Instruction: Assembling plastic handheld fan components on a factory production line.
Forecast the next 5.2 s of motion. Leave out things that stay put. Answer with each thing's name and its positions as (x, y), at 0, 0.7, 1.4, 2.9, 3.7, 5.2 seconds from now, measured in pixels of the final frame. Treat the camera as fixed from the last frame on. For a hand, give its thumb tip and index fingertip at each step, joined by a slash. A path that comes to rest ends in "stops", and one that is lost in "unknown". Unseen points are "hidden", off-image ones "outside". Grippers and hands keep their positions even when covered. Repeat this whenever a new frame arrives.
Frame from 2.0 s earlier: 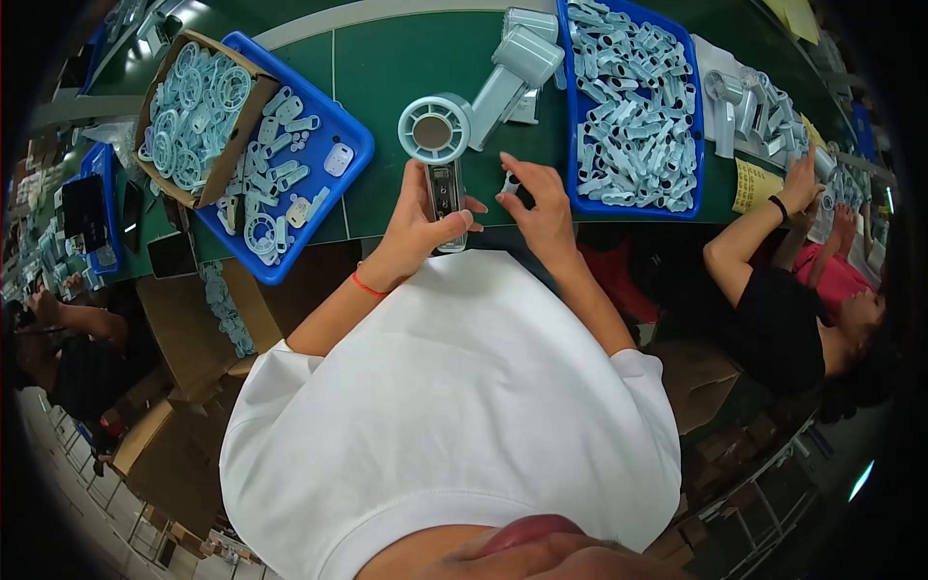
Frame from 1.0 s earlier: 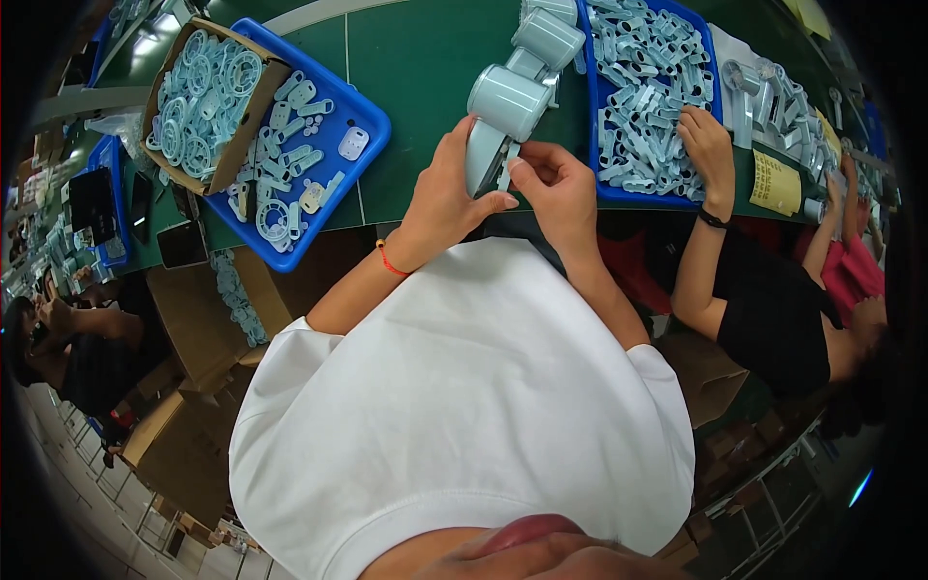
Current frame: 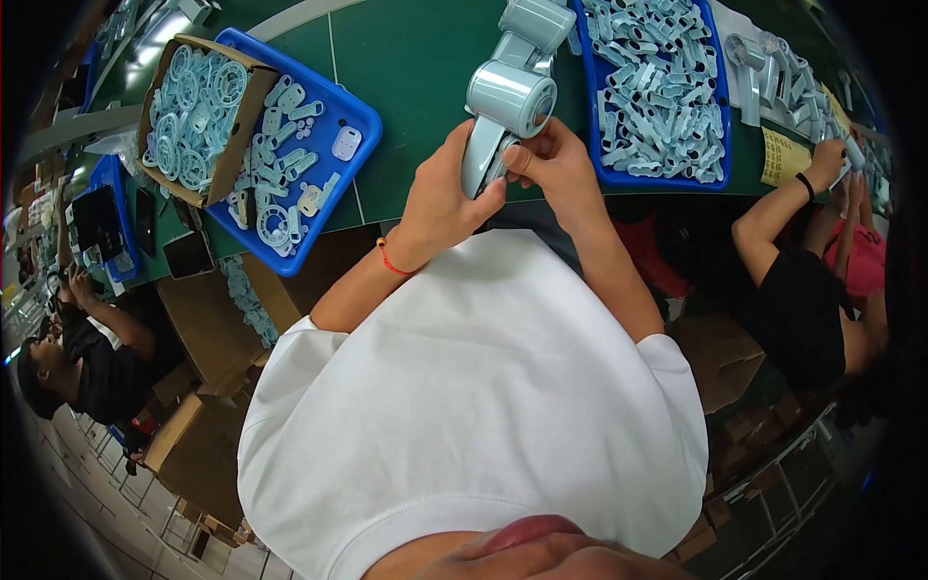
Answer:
light blue handheld fan: (500, 123) (543, 157) (462, 157) outside hidden hidden
light blue handheld fan: hidden hidden hidden outside outside (424, 14)
light blue handheld fan: hidden hidden hidden outside outside (495, 122)
left hand: (496, 180)/(479, 121) (456, 213)/(469, 196) (471, 182)/(472, 138) outside outside (509, 195)/(467, 109)
right hand: (497, 147)/(510, 135) (499, 159)/(516, 137) (495, 180)/(486, 139) (539, 198)/(534, 169) (616, 46)/(612, 24) (503, 171)/(511, 139)

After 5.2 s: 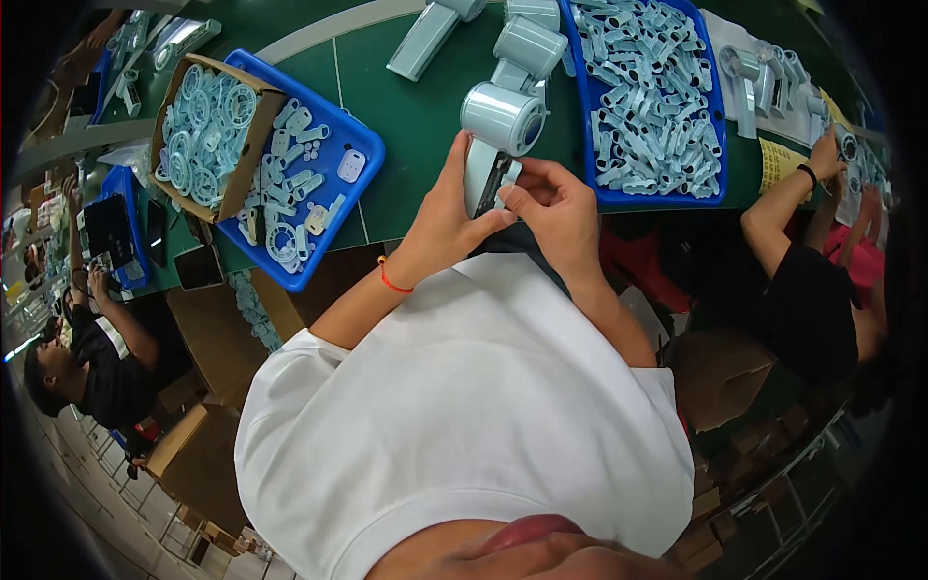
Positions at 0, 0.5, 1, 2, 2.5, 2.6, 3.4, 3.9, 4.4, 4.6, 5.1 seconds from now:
light blue handheld fan: (494, 145) (500, 150) (500, 151) (506, 148) (500, 147) (497, 146) (502, 148) (507, 156) (525, 150) (534, 164) (560, 211)
left hand: (509, 216)/(469, 132) (514, 219)/(477, 141) (501, 208)/(473, 143) (510, 212)/(477, 139) (520, 213)/(491, 150) (515, 211)/(486, 152) (513, 213)/(489, 163) (507, 221)/(494, 166) (522, 212)/(511, 160) (516, 234)/(502, 149) outside
right hand: (503, 193)/(511, 161) (510, 189)/(521, 168) (508, 181)/(513, 172) (504, 180)/(513, 179) (508, 179)/(517, 173) (508, 175)/(513, 174) (508, 171)/(514, 189) (520, 184)/(490, 142) (533, 181)/(508, 148) (490, 204)/(497, 143) (519, 191)/(529, 180)

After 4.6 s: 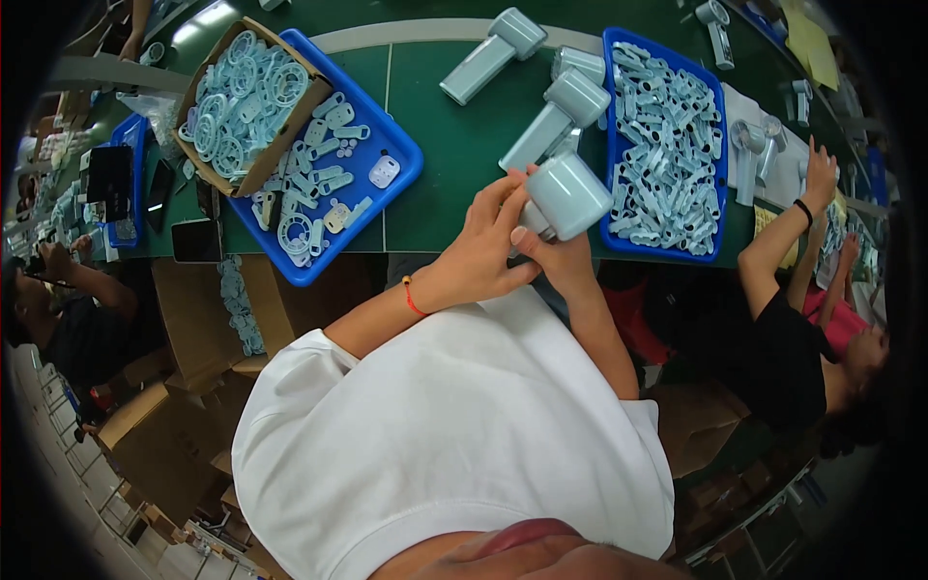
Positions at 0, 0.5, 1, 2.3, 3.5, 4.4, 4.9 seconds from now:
light blue handheld fan: (557, 203) (560, 247) (557, 245) (527, 234) (551, 187) outside outside
light blue handheld fan: hidden outside (432, 39) (416, 55) stops
light blue handheld fan: hidden hidden hidden hidden hidden outside (410, 139)
left hand: (532, 265)/(535, 184) outside (427, 45)/(449, 42) (514, 234)/(529, 205) (544, 227)/(530, 190) outside (416, 184)/(431, 137)
right hand: (512, 233)/(525, 178) (538, 226)/(550, 217) (530, 231)/(527, 212) (529, 237)/(537, 205) (527, 251)/(528, 198) (662, 133)/(670, 116) (547, 221)/(548, 201)

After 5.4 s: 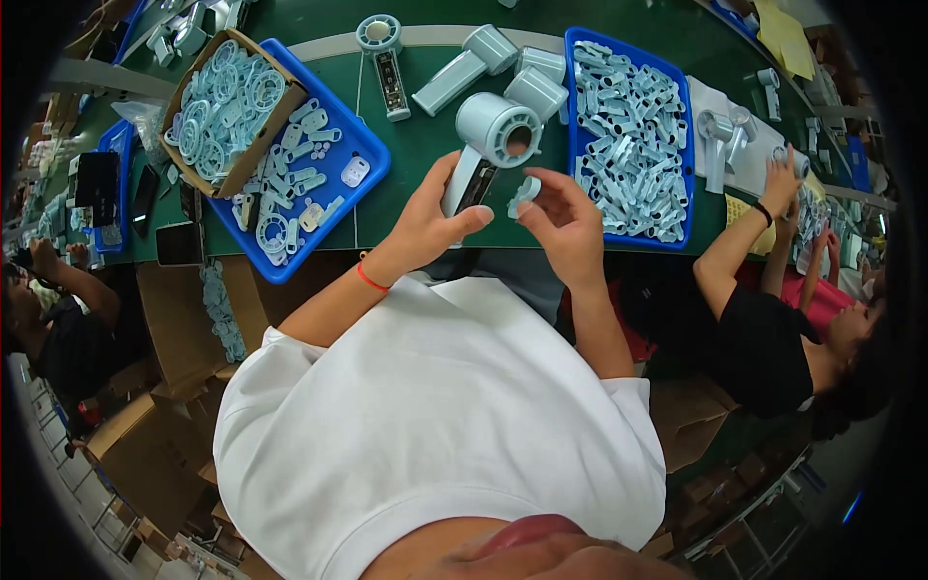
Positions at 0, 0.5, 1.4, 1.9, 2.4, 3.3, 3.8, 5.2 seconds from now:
light blue handheld fan: (486, 157) (499, 163) (496, 165) (503, 172) (512, 207) (455, 214) (458, 214) (501, 105)
small light blue handle cover: (523, 196) (501, 201) (495, 200) (495, 206) hidden hidden hidden (492, 140)
left hand: (489, 213)/(473, 161) (500, 233)/(476, 154) (490, 223)/(470, 157) (495, 232)/(485, 171) (454, 268)/(471, 260) (462, 235)/(467, 198) (458, 234)/(465, 200) (504, 144)/(481, 95)
right hand: (516, 209)/(523, 176) (502, 202)/(509, 181) (503, 192)/(504, 186) (489, 203)/(490, 178) (479, 213)/(483, 201) (480, 235)/(481, 198) (479, 234)/(482, 198) (483, 239)/(499, 175)

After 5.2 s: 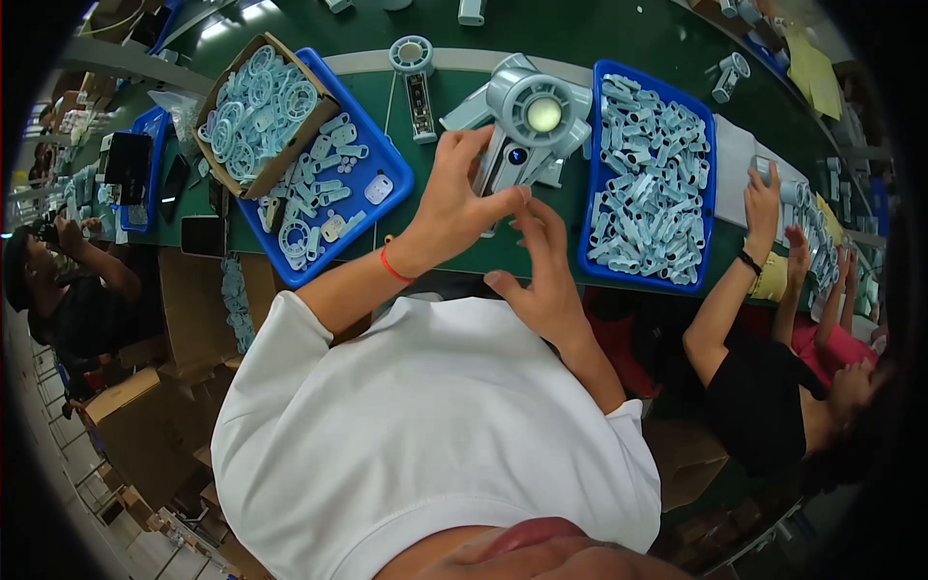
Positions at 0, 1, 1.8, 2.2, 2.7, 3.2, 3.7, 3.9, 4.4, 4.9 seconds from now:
light blue handheld fan: (522, 133) (667, 56) (667, 56) (667, 56) (667, 56) (667, 56) (667, 56) (667, 56) hidden hidden
light blue handheld fan: hidden outside (475, 66) stops
light blue handheld fan: hidden outside outside outside (445, 68) stops
light blue handheld fan: hidden outside outside outside outside outside (420, 152) (491, 190) (526, 207) (525, 206)
small light blue handle cover: hidden hidden hidden hidden (634, 208) (584, 215) (523, 226) (509, 241) (520, 238) (518, 237)
left hand: (521, 174)/(503, 122) (493, 18)/(478, 6) outside (475, 11)/outside outside outside (420, 193)/(434, 151) (495, 249)/(484, 192) (509, 266)/(503, 187) (512, 262)/(500, 188)
right hand: (493, 267)/(514, 205) (562, 248)/(559, 236) (621, 181)/(626, 162) (642, 184)/(638, 173) (630, 202)/(629, 192) (535, 251)/(535, 227) (522, 231)/(523, 203) (510, 243)/(513, 220) (522, 236)/(525, 228) (521, 235)/(527, 228)

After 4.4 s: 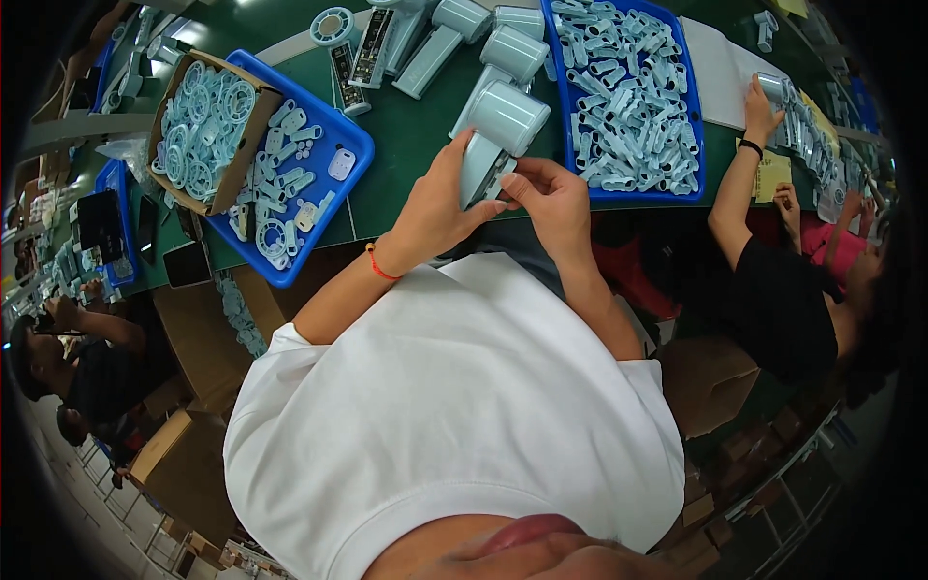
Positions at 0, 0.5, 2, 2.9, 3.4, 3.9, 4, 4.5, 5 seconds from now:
light blue handheld fan: (497, 141) (495, 140) (521, 175) (429, 202) (433, 202) (432, 202) (432, 202) (437, 183) outside
small light blue handle cover: (502, 178) (499, 178) hidden hidden hidden hidden hidden (465, 191) outside
left hand: (497, 210)/(470, 129) (499, 206)/(468, 130) (456, 214)/(432, 155) (444, 219)/(445, 174) (451, 215)/(449, 176) (452, 215)/(449, 177) (453, 215)/(450, 178) (429, 198)/(407, 146) (450, 2)/outside
right hand: (502, 176)/(505, 167) (502, 174)/(506, 167) (476, 192)/(477, 154) (478, 215)/(469, 170) (469, 213)/(466, 174) (471, 213)/(466, 177) (471, 210)/(466, 176) (470, 215)/(467, 176) (527, 192)/(531, 150)

